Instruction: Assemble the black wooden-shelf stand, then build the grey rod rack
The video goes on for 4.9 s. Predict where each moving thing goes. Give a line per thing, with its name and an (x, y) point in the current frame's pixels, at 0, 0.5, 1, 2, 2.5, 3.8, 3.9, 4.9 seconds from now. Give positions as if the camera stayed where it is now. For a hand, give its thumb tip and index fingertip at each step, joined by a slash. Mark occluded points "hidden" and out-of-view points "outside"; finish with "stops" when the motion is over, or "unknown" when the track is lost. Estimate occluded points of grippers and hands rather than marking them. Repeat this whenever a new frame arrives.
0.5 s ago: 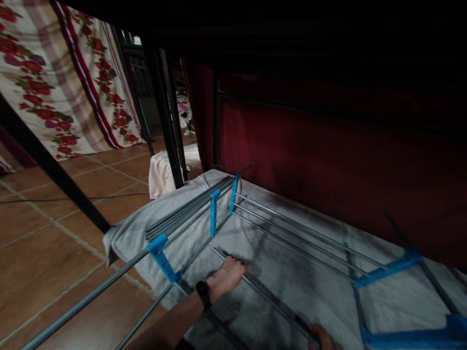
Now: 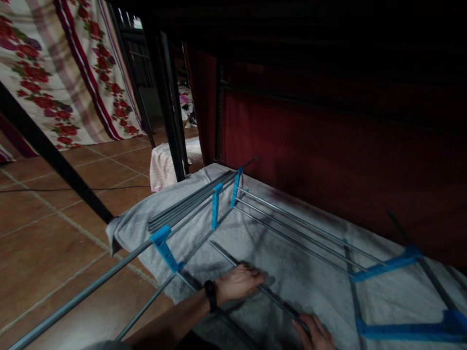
grey metal rod: (264, 290) (264, 283) (266, 282) (266, 286) (254, 279) (289, 264) (290, 264) (319, 296)
left hand: (256, 287)/(261, 287) (246, 269)/(247, 269) (240, 260)/(245, 260) (258, 289)/(261, 286) (249, 283)/(256, 280) (271, 264)/(275, 263) (270, 264)/(274, 264) unknown

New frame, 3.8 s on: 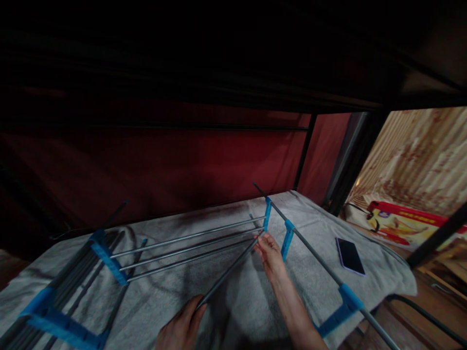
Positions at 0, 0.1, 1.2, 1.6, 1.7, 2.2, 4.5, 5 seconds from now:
grey metal rod: (212, 291) (213, 289) (226, 305) (231, 296) (230, 296) (215, 290) (209, 286) (204, 282)
right hand: (259, 238)/(262, 235) (259, 236)/(263, 238) (279, 249)/(280, 240) (284, 241)/(286, 238) (283, 240)/(285, 238) (277, 234)/(277, 230) (253, 268)/(251, 269) (251, 264)/(250, 263)

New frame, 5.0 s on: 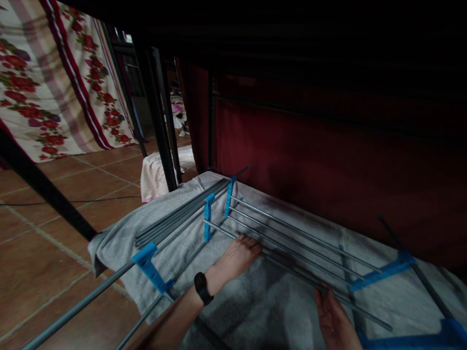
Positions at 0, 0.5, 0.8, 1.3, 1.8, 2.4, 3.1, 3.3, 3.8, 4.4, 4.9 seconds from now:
grey metal rod: (277, 262) (274, 264) (271, 261) (275, 262) (277, 263) (276, 262) (274, 263) (272, 264) (268, 268) (278, 278) (280, 273)
left hand: (259, 255)/(262, 254) (257, 258)/(257, 256) (256, 255)/(258, 253) (253, 258)/(253, 255) (254, 259)/(254, 255) (253, 257)/(253, 254) (257, 256)/(259, 256) (253, 255)/(258, 257) (252, 260)/(256, 261) (257, 265)/(260, 269) (257, 258)/(262, 265)
right hand: (329, 295)/(327, 292) (328, 297)/(327, 295) (333, 299)/(338, 304) (342, 295)/(343, 297) (343, 296)/(343, 300) (345, 295)/(343, 297) (337, 298)/(336, 300) (333, 299)/(330, 300) (327, 306)/(324, 307) (327, 316)/(327, 320) (330, 315)/(327, 316)

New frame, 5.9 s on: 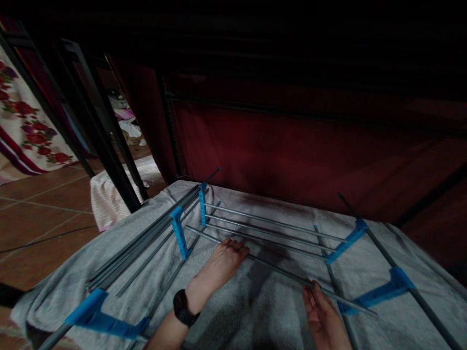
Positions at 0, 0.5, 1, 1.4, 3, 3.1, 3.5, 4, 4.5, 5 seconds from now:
grey metal rod: (266, 263) (255, 253) (257, 243) (254, 234) (254, 264) (257, 265) (256, 265) (255, 264) (253, 263) (250, 262)
left hand: (243, 256)/(247, 259) (235, 248)/(241, 248) (236, 244)/(240, 243) (245, 237)/(244, 234) unknown
right hand: (315, 288)/(315, 290) (306, 273)/(307, 274) (306, 251)/(305, 253) (306, 238)/(307, 240) (300, 277)/(298, 281) (298, 279)/(298, 282) (296, 282)/(296, 285) (298, 280)/(295, 284) stops

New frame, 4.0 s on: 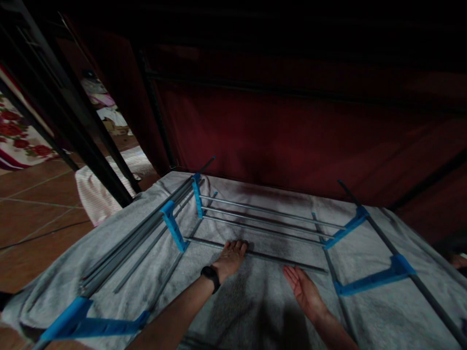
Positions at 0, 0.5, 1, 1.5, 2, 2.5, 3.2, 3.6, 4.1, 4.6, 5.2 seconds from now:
grey metal rod: (254, 253) (252, 253) (249, 251) (246, 251) (251, 255) (254, 255) (253, 256) (251, 255) (250, 254) (252, 240) (251, 247)
left hand: (241, 255)/(247, 248) (240, 255)/(246, 249) (239, 254)/(244, 245) (239, 253)/(243, 245) (242, 258)/(248, 253) (244, 261)/(251, 256) (240, 254)/(247, 254) (242, 251)/(245, 253) (250, 256)/(251, 256) (248, 244)/(250, 239) (254, 250)/(253, 247)

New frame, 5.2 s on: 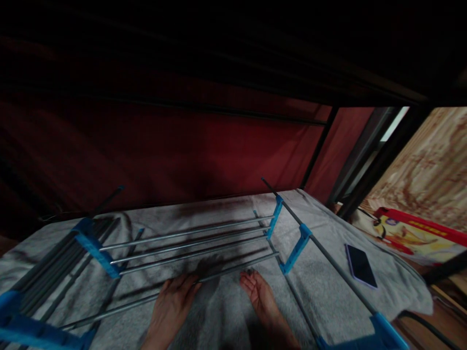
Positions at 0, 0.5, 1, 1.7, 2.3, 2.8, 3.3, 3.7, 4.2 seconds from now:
grey metal rod: (196, 282) (197, 284) (197, 292) (199, 294) (204, 292) (205, 292) (198, 294) (200, 290) (199, 290)
left hand: (199, 284)/(199, 280) (197, 289)/(198, 282) (197, 295)/(201, 290) (187, 306)/(203, 289) (194, 305)/(202, 291) (189, 308)/(202, 289) (193, 302)/(200, 290) (189, 303)/(200, 288) (188, 303)/(199, 290)

